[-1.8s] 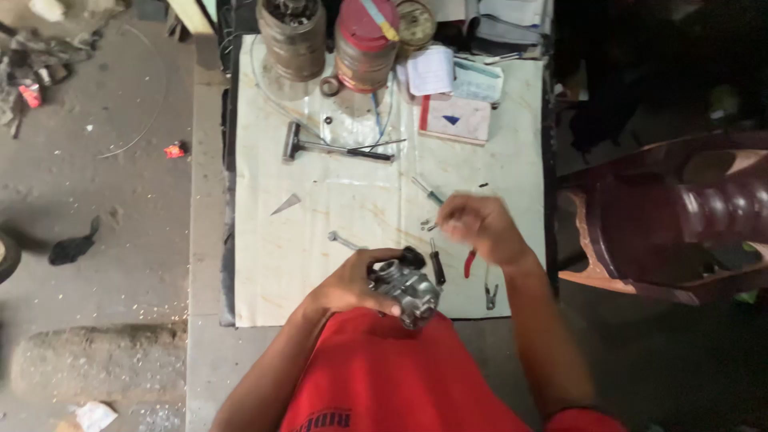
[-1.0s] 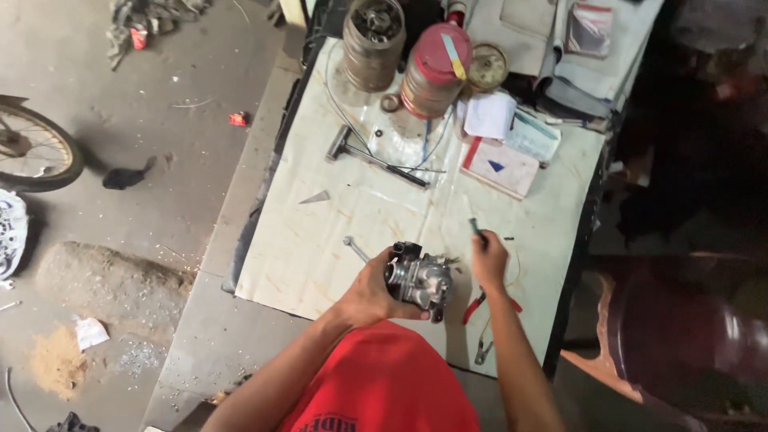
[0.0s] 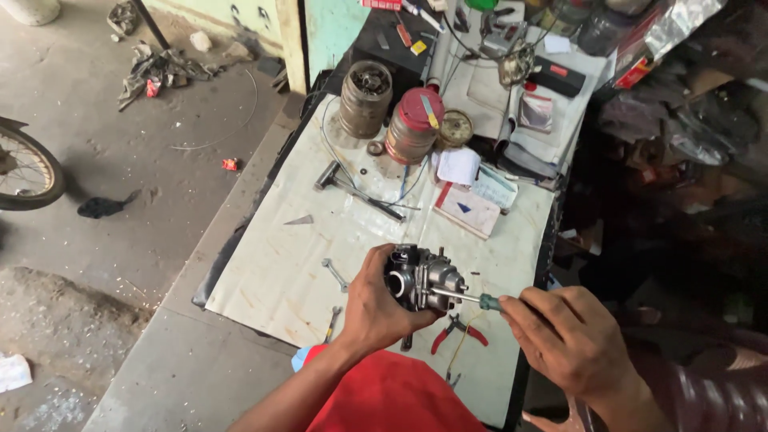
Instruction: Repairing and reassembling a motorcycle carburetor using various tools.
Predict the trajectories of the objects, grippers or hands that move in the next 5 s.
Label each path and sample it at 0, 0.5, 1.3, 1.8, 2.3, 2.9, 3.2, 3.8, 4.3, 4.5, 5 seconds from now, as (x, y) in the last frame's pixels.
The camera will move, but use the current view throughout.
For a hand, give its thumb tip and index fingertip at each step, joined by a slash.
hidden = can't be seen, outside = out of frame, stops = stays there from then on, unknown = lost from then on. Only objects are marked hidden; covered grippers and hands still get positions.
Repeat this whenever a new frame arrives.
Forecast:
metal carburetor: (422, 280) (425, 275) (390, 250) (365, 221) (358, 204) (352, 196) (353, 197) (353, 197) (343, 200) (335, 197) (332, 200)
green-handled screwdriver: (478, 300) (482, 299) (447, 284) (416, 267) (396, 246) (395, 241) (396, 241) (391, 239) (388, 268) (400, 244) (398, 235)
left hand: (438, 306)/(403, 249) (441, 304)/(403, 243) (407, 273)/(364, 217) (378, 245)/(343, 188) (371, 225)/(337, 170) (366, 218)/(328, 167) (367, 219)/(331, 166) (365, 220)/(330, 168) (368, 226)/(312, 175) (367, 224)/(304, 177) (355, 228)/(301, 190)
right hand: (507, 316)/(506, 297) (512, 316)/(512, 299) (470, 300)/(473, 281) (418, 288)/(437, 263) (409, 263)/(412, 246) (389, 260)/(413, 231) (394, 255)/(417, 231) (387, 255)/(410, 237) (386, 274)/(395, 264) (404, 268)/(417, 245) (399, 258)/(410, 232)

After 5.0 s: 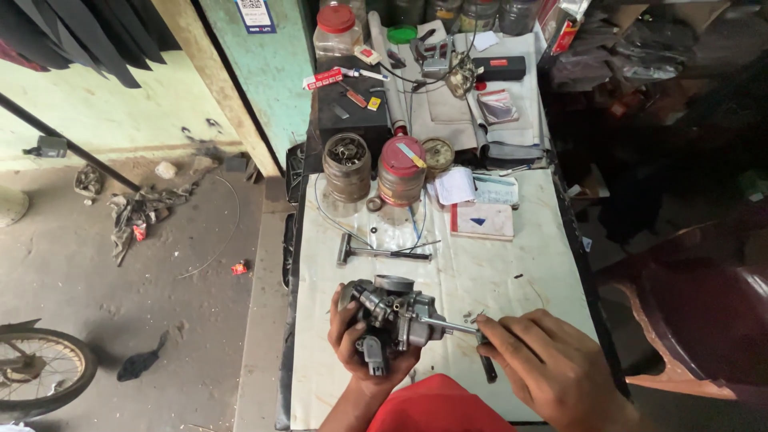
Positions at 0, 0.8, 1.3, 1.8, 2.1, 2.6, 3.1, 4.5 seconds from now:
metal carburetor: (390, 318) (394, 322) (396, 321) (391, 323) (392, 322) (394, 320) (394, 321) (409, 327)
green-handled screwdriver: (473, 330) (488, 338) (489, 335) (481, 331) (483, 330) (484, 336) (481, 331) (498, 332)
left hand: (421, 333)/(361, 324) (425, 345)/(370, 336) (422, 340)/(375, 336) (419, 333)/(373, 338) (418, 338)/(374, 335) (419, 336)/(376, 333) (419, 333)/(377, 328) (402, 337)/(418, 317)
right hand: (484, 352)/(484, 324) (502, 360)/(510, 330) (495, 355)/(507, 323) (486, 349)/(501, 327) (487, 346)/(497, 327) (485, 352)/(491, 313) (482, 348)/(493, 322) (508, 345)/(506, 321)

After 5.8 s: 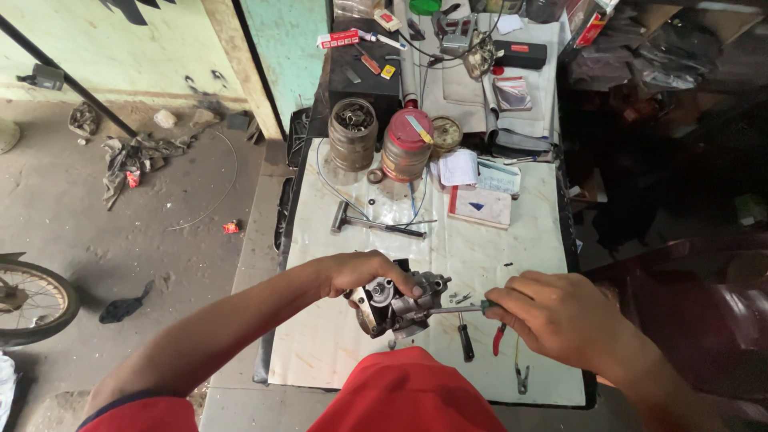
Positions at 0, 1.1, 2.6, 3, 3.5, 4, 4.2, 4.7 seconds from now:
metal carburetor: (398, 300) (404, 304) (491, 331) (491, 333) (487, 326) (449, 332) (444, 328) (464, 320)
green-handled screwdriver: (478, 308) (485, 308) (616, 350) (626, 345) (605, 309) (498, 318) (501, 324) (511, 341)
left hand: (412, 292)/(412, 301) (422, 296)/(411, 307) (516, 330)/(489, 335) (516, 336)/(484, 336) (500, 319)/(483, 316) (439, 316)/(452, 322) (438, 317)/(450, 326) (466, 307)/(468, 320)
right hand: (493, 321)/(494, 296) (494, 325)/(497, 304) (579, 366)/(569, 319) (580, 352)/(570, 318) (578, 333)/(573, 315) (486, 328)/(492, 325) (469, 304)/(471, 301) (462, 285)/(463, 285)

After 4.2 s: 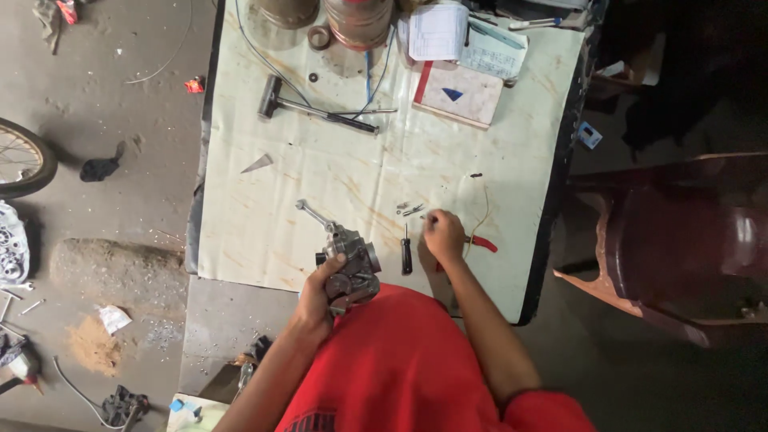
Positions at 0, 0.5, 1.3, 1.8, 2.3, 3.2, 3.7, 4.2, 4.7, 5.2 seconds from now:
metal carburetor: (349, 268) (359, 271) (359, 301) (339, 292) (342, 289) (316, 280) (274, 274) (255, 260) (260, 251) (271, 250)
green-handled screwdriver: (442, 256) (437, 285) stops
black-handled screwdriver: (406, 253) (406, 253) (406, 253) (406, 253) (406, 253) (388, 299) (319, 313) (293, 319) (321, 303) (338, 305)
small metal screw: (413, 211) (410, 216) (368, 266) hidden hidden hidden hidden hidden hidden hidden
left hand: (340, 257)/(361, 264) (360, 259)/(368, 268) (363, 298)/(365, 291) (342, 281)/(348, 286) (337, 276)/(357, 280) (328, 286)/(323, 269) (294, 291)/(278, 261) (276, 289)/(246, 240) (282, 284)/(243, 224) (298, 283)/(252, 222)
right hand: (427, 219)/(431, 217) (415, 202)/(419, 201) (373, 276)/(375, 261) (440, 222)/(437, 219) (437, 268)/(451, 267) (393, 308)/(402, 289) (330, 337)/(319, 329) (301, 344)/(284, 341) (320, 325)/(330, 307) (317, 312)/(352, 300)

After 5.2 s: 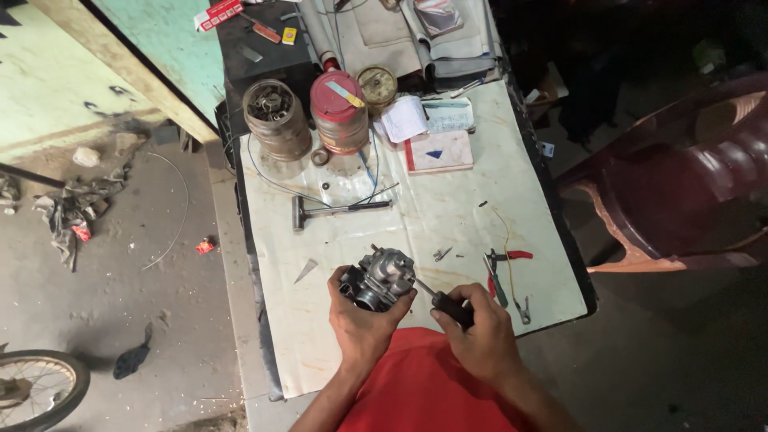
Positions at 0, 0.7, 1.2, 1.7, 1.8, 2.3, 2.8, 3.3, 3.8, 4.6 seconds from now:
metal carburetor: (378, 280) (390, 273) (389, 269) (390, 267) (388, 269) (383, 271) (382, 270) (380, 269) (383, 267) (392, 270)
black-handled screwdriver: (445, 304) (451, 301) (447, 293) (446, 288) (449, 293) (446, 287) (444, 289) (441, 283) (439, 283) (444, 290)
left hand: (412, 293)/(353, 267) (422, 288)/(364, 256) (423, 285)/(367, 254) (419, 280)/(365, 253) (420, 283)/(366, 257) (415, 284)/(360, 261) (413, 283)/(357, 260) (412, 282)/(356, 259) (414, 279)/(358, 258) (421, 284)/(367, 259)
right hand: (435, 312)/(453, 294) (444, 303)/(454, 288) (451, 296)/(452, 293) (451, 286)/(447, 289) (436, 299)/(456, 285) (438, 294)/(452, 285) (436, 286)/(448, 271) (435, 289)/(447, 280) (436, 283)/(443, 280) (449, 290)/(456, 283)

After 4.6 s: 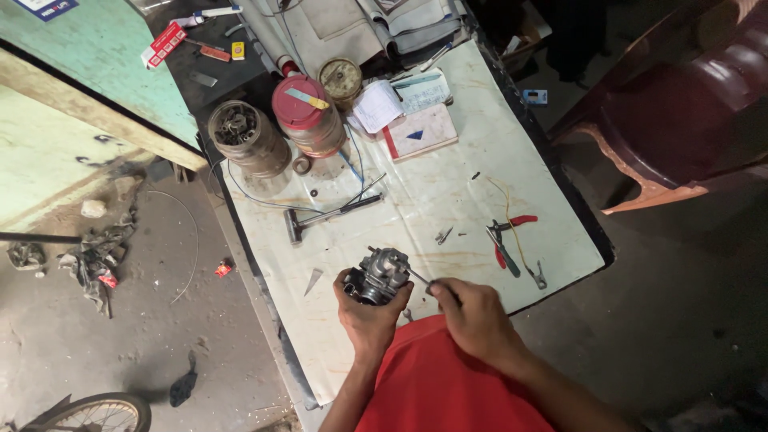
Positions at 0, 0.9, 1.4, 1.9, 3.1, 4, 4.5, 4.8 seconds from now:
metal carburetor: (378, 276) (380, 277) (382, 283) (384, 292) (436, 296) (457, 282) (467, 303) (461, 287)
black-handled screwdriver: (433, 287) (440, 296) (435, 297) (478, 268) (470, 236) (484, 237) (514, 220) (544, 231)
tiny brass jet: (462, 234) (462, 234) (462, 234) (462, 234) (462, 234) (477, 232) (487, 230) (505, 239)
left hand: (408, 285)/(352, 269) (413, 287)/(357, 268) (412, 293)/(359, 274) (392, 285)/(387, 282) (384, 307)/(430, 263) (388, 287)/(481, 232) (410, 317)/(472, 246) (408, 298)/(464, 260)
right hand: (435, 287)/(442, 279) (447, 282)/(447, 308) (436, 295)/(430, 295) (465, 270)/(477, 269) (464, 236)/(470, 239) (474, 244)/(471, 235) (492, 228)/(488, 223) (516, 241)/(509, 236)

